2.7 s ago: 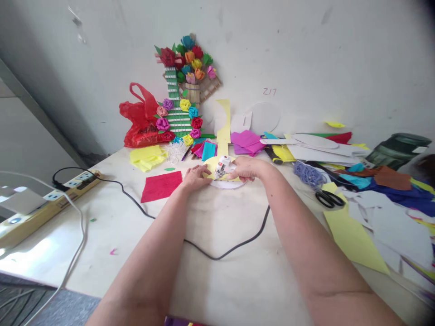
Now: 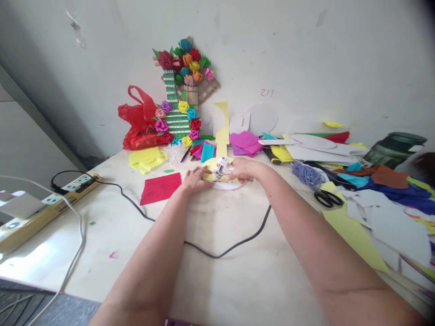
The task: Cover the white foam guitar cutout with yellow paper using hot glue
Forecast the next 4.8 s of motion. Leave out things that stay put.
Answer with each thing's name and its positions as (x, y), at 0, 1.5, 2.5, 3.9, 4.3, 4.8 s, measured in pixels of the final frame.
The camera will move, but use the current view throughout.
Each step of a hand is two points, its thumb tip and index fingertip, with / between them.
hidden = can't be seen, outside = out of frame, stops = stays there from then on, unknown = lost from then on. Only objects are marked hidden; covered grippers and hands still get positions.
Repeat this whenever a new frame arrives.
white hot glue gun: (223, 168) (233, 166) (233, 166) stops
right hand: (227, 180)/(233, 178) (236, 179)/(239, 175) stops

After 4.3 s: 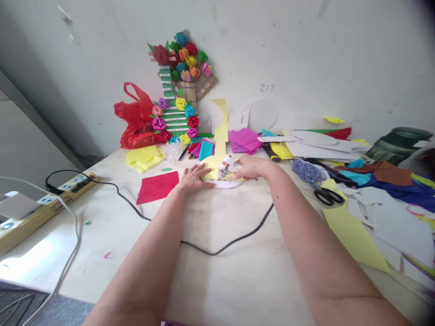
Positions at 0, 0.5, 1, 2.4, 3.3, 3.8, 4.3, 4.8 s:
white hot glue gun: (228, 166) (228, 166) (228, 165) (229, 167) (240, 162) (241, 159) (240, 163) (239, 163)
right hand: (233, 180)/(236, 175) (232, 180)/(236, 175) (232, 180)/(236, 174) (232, 181)/(236, 177) (243, 178)/(243, 169) (245, 175)/(245, 169) (242, 178)/(244, 170) (241, 178)/(242, 169)

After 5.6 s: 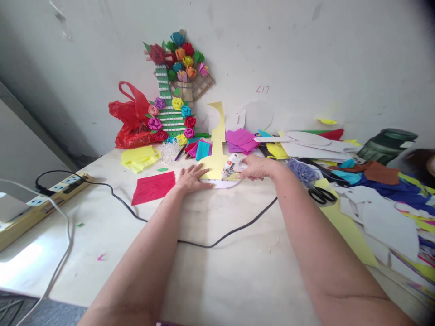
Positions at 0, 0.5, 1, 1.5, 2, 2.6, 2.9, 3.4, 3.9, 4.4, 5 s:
right hand: (237, 178)/(238, 171) (237, 178)/(237, 168) (237, 178)/(237, 170) (237, 179)/(237, 171) (238, 180)/(239, 175) (237, 181)/(240, 177) (235, 179)/(241, 176) (238, 179)/(239, 174) (238, 181)/(242, 179) (236, 174)/(239, 169) (244, 177)/(247, 173)

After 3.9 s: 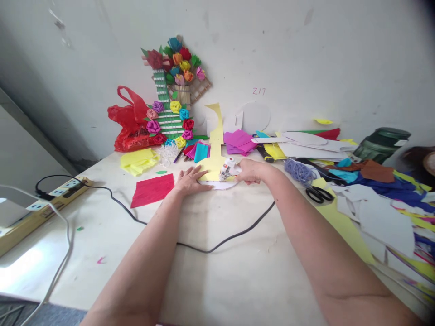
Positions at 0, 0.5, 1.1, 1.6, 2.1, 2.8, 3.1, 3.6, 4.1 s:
white hot glue gun: (230, 168) (231, 158) (239, 165) stops
right hand: (236, 182)/(240, 181) (234, 175)/(237, 170) (242, 179)/(244, 174) stops

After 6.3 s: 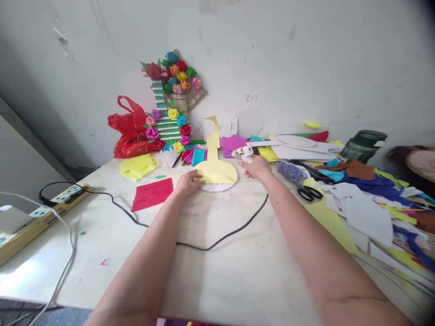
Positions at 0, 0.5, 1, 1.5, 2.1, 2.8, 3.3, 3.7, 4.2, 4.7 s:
white hot glue gun: (245, 153) (252, 163) (258, 156) (259, 153) (255, 155) (229, 160) (240, 159) (239, 160) (239, 162) (247, 162)
white foam guitar cutout with yellow paper: (215, 171) (220, 169) (223, 164) (222, 163) (188, 145) (205, 154) (213, 166) (211, 172) (211, 167) (209, 165)
left hand: (203, 182)/(202, 178) (204, 178)/(201, 179) (217, 179)/(212, 167) (203, 178)/(212, 171) (183, 162)/(176, 159) (205, 171)/(202, 166) (169, 166)/(184, 167) (191, 168)/(192, 168) stops
right hand: (240, 164)/(243, 165) (241, 170)/(243, 170) (245, 167)/(248, 162) (245, 163)/(251, 159) (242, 159)/(245, 160) (220, 170)/(222, 166) (233, 170)/(234, 168) (232, 174)/(232, 170) (232, 174)/(232, 168) (237, 170)/(239, 168)

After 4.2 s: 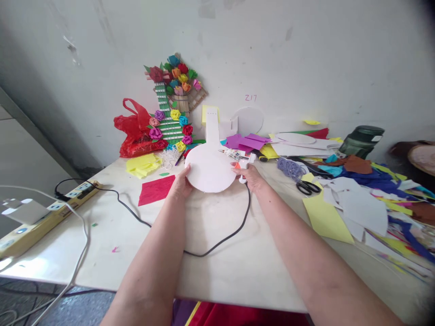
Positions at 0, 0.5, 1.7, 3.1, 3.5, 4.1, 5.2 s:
white hot glue gun: (239, 158) (246, 158) (225, 174) (222, 175) (220, 174) (217, 173) (216, 174)
left hand: (191, 165)/(194, 163) (193, 166)/(194, 164) (198, 171)/(197, 167) stops
right hand: (232, 169)/(232, 164) (237, 165)/(238, 164) (226, 184)/(234, 187) (222, 184)/(232, 187) (220, 185)/(226, 182) (218, 184)/(222, 180) (217, 186)/(221, 180)

